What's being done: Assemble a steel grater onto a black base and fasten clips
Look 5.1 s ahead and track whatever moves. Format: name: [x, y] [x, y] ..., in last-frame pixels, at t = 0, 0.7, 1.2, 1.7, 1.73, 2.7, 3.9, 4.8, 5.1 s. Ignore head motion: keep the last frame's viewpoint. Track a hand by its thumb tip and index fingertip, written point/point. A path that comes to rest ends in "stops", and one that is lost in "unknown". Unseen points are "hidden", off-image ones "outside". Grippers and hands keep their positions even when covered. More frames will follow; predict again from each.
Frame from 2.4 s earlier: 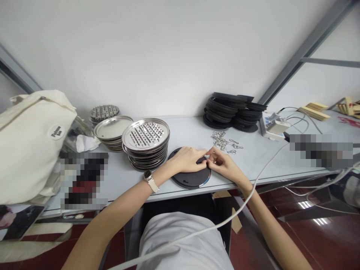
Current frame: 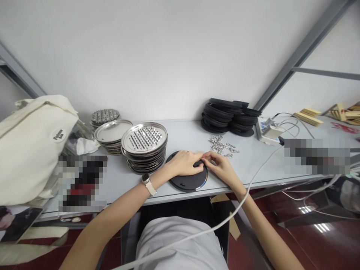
right hand: [203, 159]/[200, 160] [204, 160]/[200, 160] [205, 161]/[201, 159] [205, 162]/[202, 159] [205, 162]/[202, 159] [205, 162]/[202, 159] [204, 160]/[209, 166] stops

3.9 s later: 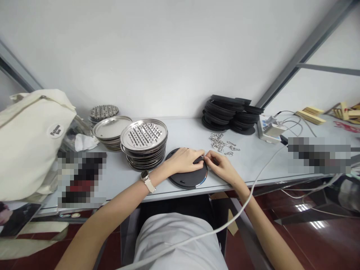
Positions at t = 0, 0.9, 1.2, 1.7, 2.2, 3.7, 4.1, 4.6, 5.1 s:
left hand: [203, 162]/[200, 160] [203, 163]/[203, 159] [203, 163]/[203, 159] [203, 163]/[203, 160] [203, 163]/[203, 159] [203, 163]/[201, 159] [203, 163]/[201, 160] [202, 162]/[210, 149] [203, 163]/[210, 152]

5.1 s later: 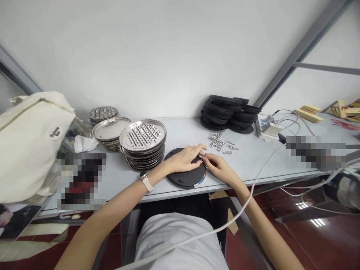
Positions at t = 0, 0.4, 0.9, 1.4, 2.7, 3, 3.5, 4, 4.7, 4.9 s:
left hand: [202, 162]/[208, 151] [201, 162]/[208, 151] [201, 161]/[209, 152] [201, 162]/[208, 155] [201, 162]/[207, 154] [202, 162]/[204, 157] stops

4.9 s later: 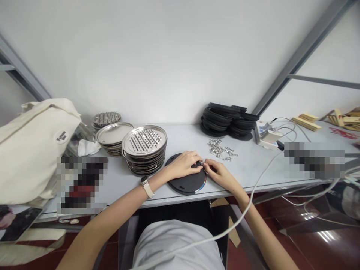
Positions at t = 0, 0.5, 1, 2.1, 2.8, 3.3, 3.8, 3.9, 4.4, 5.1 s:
left hand: [203, 168]/[203, 164] [202, 168]/[203, 165] [202, 166]/[206, 161] [200, 168]/[201, 157] [201, 167]/[202, 151] [200, 167]/[204, 153] [201, 168]/[204, 154] [201, 168]/[204, 155] [202, 169]/[204, 153] [202, 169]/[202, 156]

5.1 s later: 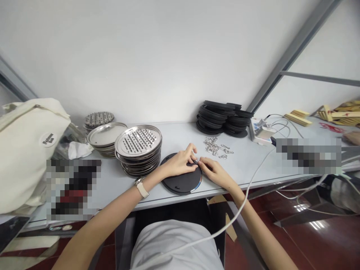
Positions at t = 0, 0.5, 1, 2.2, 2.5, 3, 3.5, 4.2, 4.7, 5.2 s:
left hand: [197, 168]/[197, 155] [196, 168]/[197, 155] [196, 168]/[197, 156] [196, 167]/[202, 159] stops

